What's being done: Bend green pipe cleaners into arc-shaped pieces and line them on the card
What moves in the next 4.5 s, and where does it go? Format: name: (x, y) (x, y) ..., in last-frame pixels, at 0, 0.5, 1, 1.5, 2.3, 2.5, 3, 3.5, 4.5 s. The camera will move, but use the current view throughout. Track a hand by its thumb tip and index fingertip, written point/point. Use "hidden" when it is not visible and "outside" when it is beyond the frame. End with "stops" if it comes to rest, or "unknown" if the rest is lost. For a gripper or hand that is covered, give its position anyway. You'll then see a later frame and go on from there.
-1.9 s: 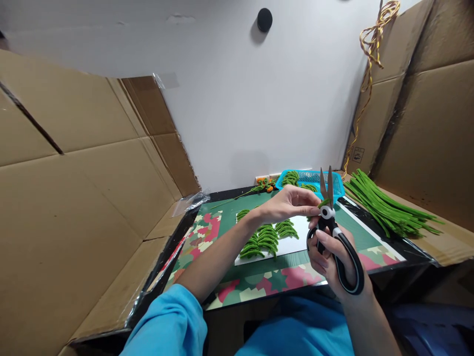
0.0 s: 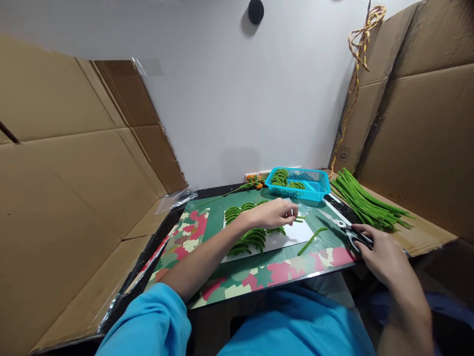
black and white scissors: (347, 230) (343, 227) (339, 226) (364, 240) stops
short green pipe cleaner piece: (299, 218) (302, 214) (303, 213) (308, 215) (310, 214) (311, 213) (310, 213) (313, 213) (315, 211)
short straight green pipe cleaner piece: (298, 221) (293, 244) stops
left hand: (295, 220)/(294, 223) (298, 215)/(298, 218) (301, 213)/(299, 220) (307, 216)/(299, 224) (307, 213)/(300, 219) (307, 213)/(301, 219) (305, 214)/(298, 219) (311, 214)/(305, 219) (313, 210)/(307, 216)
right hand: (356, 238)/(351, 225) (351, 234)/(350, 225) (344, 225)/(342, 221) (316, 217)/(311, 218) (315, 217)/(313, 217) (315, 216)/(313, 216) (314, 218)/(312, 217) (318, 218)/(315, 220) (322, 216)/(320, 216)

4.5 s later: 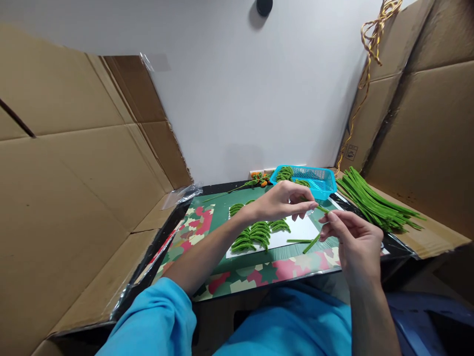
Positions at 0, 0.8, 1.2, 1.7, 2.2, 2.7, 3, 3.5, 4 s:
short green pipe cleaner piece: (322, 209) (322, 205) (322, 206) (335, 209) (333, 212) (327, 209) (327, 207) (323, 206) (322, 210)
left hand: (320, 208)/(313, 213) (317, 197)/(309, 200) (316, 196)/(308, 201) (326, 214)/(319, 216) (330, 224)/(322, 228) (330, 222)/(322, 226) (330, 217)/(320, 223) (329, 204)/(310, 214) (329, 198)/(312, 215)
right hand: (329, 214)/(327, 214) (334, 216)/(331, 216) (336, 216)/(334, 215) (339, 210)/(340, 209) (334, 213)/(337, 208) (333, 216)/(325, 202) (334, 217)/(323, 203) (325, 222)/(320, 216) (324, 222)/(322, 222)

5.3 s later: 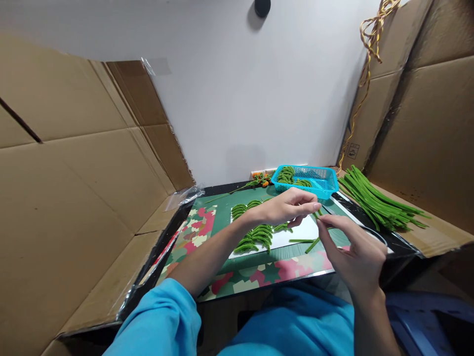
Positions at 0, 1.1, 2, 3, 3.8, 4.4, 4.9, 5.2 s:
left hand: (329, 211)/(306, 217) (326, 209)/(304, 215) (326, 208)/(304, 215) (327, 209)/(305, 217) (331, 213)/(318, 214) (325, 215)/(321, 216) stops
right hand: (321, 223)/(320, 224) (319, 222)/(316, 222) (317, 222)/(317, 221) (315, 222)/(312, 224) (318, 220)/(315, 223) (324, 213)/(326, 210) (327, 213)/(325, 214) (326, 213)/(323, 217)

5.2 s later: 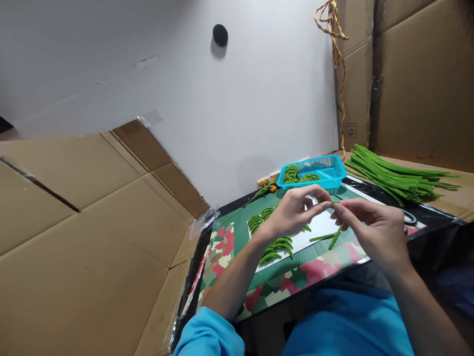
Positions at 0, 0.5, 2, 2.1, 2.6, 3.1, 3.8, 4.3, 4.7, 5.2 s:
left hand: (338, 206)/(331, 207) (337, 206)/(326, 210) (336, 208)/(330, 208) (337, 206)/(332, 207) (335, 203)/(332, 204) (331, 207)/(328, 208) (330, 210)/(331, 212) (335, 200)/(325, 205) (339, 207)/(331, 209) (340, 215)/(339, 218)
right hand: (333, 206)/(333, 210) (333, 208)/(333, 206) (334, 208)/(336, 209) (335, 206)/(337, 207) (336, 206)/(333, 205) (334, 209)/(336, 217) (332, 212)/(337, 222) (339, 207)/(336, 202) (344, 210)/(336, 207) (341, 211)/(338, 214)

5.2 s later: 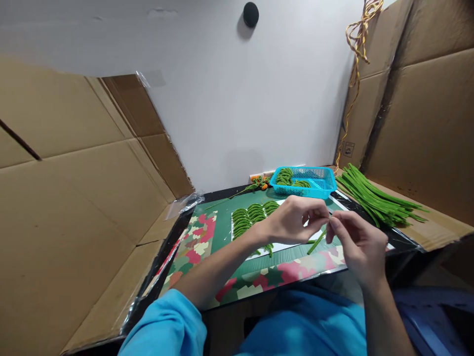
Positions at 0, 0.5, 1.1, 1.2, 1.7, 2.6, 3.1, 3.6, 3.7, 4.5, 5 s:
left hand: (329, 224)/(327, 227) (339, 215)/(330, 222) (340, 219)/(324, 217) (341, 220)/(325, 218) (342, 223)/(325, 224) (341, 211)/(327, 218) (336, 216)/(327, 221) (334, 212)/(325, 219) (338, 207)/(327, 219) (341, 217)/(328, 219) (330, 216)/(319, 221)
right hand: (330, 220)/(326, 222) (336, 218)/(336, 217) (335, 218)/(331, 216) (335, 218)/(332, 216) (334, 220)/(331, 225) (334, 216)/(332, 215) (334, 213)/(332, 219) (333, 211)/(333, 216) (334, 210)/(334, 214) (334, 212)/(333, 217) (328, 212)/(327, 213)

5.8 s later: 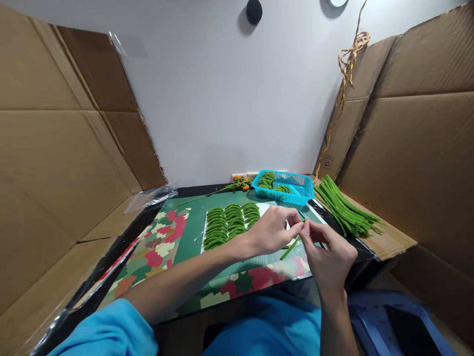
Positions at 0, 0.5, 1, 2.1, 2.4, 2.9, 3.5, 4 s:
short green pipe cleaner piece: (304, 223) (288, 217) (272, 230) (264, 240) (262, 242) stops
long green pipe cleaner: hidden hidden hidden hidden hidden hidden (342, 189) (283, 193)
left hand: (306, 226)/(298, 234) (286, 218)/(283, 223) (269, 230)/(272, 233) (259, 245)/(260, 242) (261, 244)/(259, 239) (268, 237)/(258, 234) (292, 215)/(290, 211) (261, 163)/(269, 168)
right hand: (305, 224)/(303, 226) (298, 224)/(296, 227) (285, 245)/(279, 240) (349, 229)/(343, 225) (359, 228)/(367, 216) (356, 231)/(361, 216) (358, 231)/(383, 204) (337, 228)/(338, 210)

